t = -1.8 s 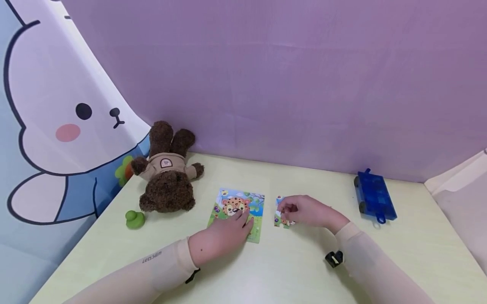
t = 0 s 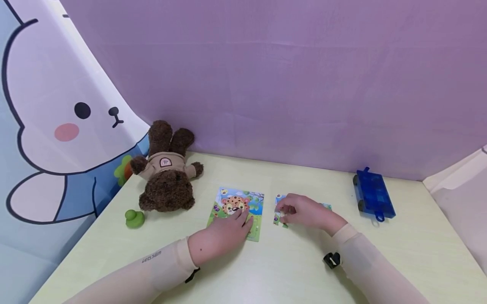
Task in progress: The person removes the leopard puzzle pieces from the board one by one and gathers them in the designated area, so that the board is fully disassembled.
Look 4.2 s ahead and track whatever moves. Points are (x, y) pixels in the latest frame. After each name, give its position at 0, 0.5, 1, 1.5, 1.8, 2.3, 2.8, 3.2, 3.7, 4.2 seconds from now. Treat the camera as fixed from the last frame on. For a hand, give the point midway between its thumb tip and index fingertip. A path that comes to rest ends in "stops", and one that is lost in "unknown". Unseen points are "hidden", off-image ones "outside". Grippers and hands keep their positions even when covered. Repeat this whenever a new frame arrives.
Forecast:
right hand: (277, 218) (272, 210) (246, 196) (234, 194) (234, 195) (232, 199) (232, 205) stops

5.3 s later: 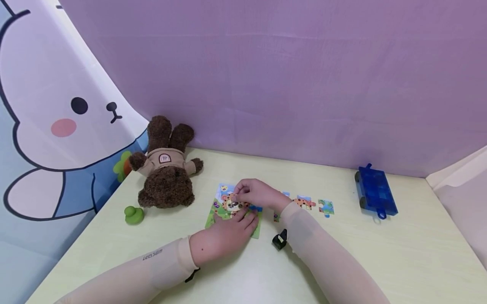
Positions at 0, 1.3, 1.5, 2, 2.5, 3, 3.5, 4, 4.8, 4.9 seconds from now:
leopard face puzzle piece: (235, 205) (236, 201) (239, 197) (277, 191) (301, 209) (305, 220) stops
right hand: (232, 199) (234, 189) (238, 186) (275, 181) (300, 199) (302, 208) (300, 210) (301, 210) (279, 190) (273, 188)

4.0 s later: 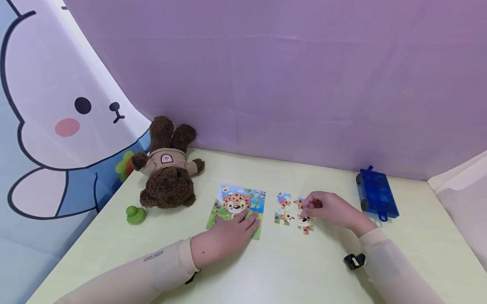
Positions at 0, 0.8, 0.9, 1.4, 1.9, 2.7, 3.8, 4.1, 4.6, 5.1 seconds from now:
right hand: (302, 211) (280, 191) (275, 189) (239, 192) (219, 203) (230, 203) (246, 206) (246, 206) (250, 198) (255, 191)

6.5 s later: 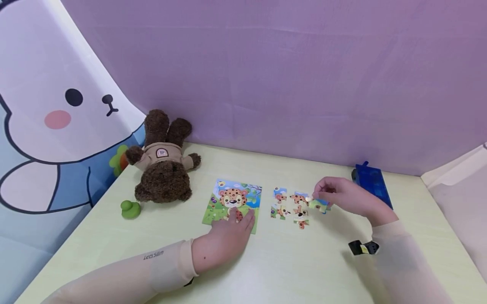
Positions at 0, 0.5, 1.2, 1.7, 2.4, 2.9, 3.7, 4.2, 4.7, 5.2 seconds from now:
blue and green puzzle piece: (320, 205) (328, 221) (327, 223) (326, 223) stops
right hand: (314, 197) (322, 213) (320, 215) (318, 216) (317, 209) (284, 193) (222, 196) (213, 205) stops

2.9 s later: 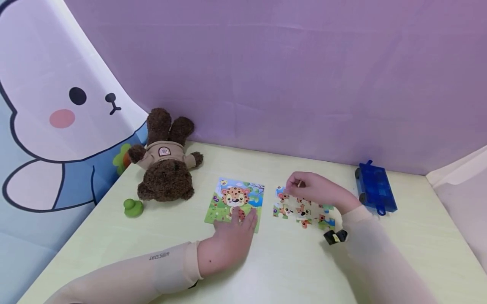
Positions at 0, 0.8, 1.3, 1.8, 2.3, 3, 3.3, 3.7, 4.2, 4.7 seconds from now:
green corner puzzle piece: (215, 214) (215, 214) (215, 214) (215, 214) (217, 213) (220, 208) (230, 195) (258, 191) (275, 211) (281, 234)
right hand: (286, 192) (224, 195) (215, 204) (215, 205) (215, 207) (216, 202) (229, 187) (256, 183) (272, 204) (278, 226)

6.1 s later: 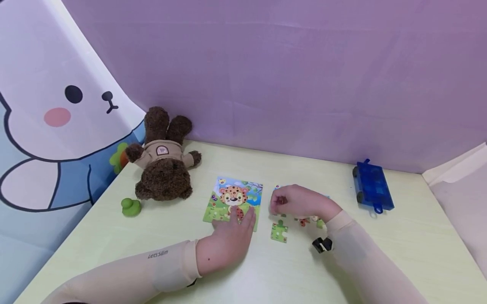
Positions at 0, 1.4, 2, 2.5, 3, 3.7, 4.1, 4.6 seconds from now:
leopard body puzzle piece: (234, 214) (234, 214) (234, 214) (234, 214) (231, 213) (230, 207) (238, 197) (273, 201)
right hand: (272, 212) (228, 208) (226, 209) (224, 211) (222, 208) (223, 198) (234, 190) (269, 194)

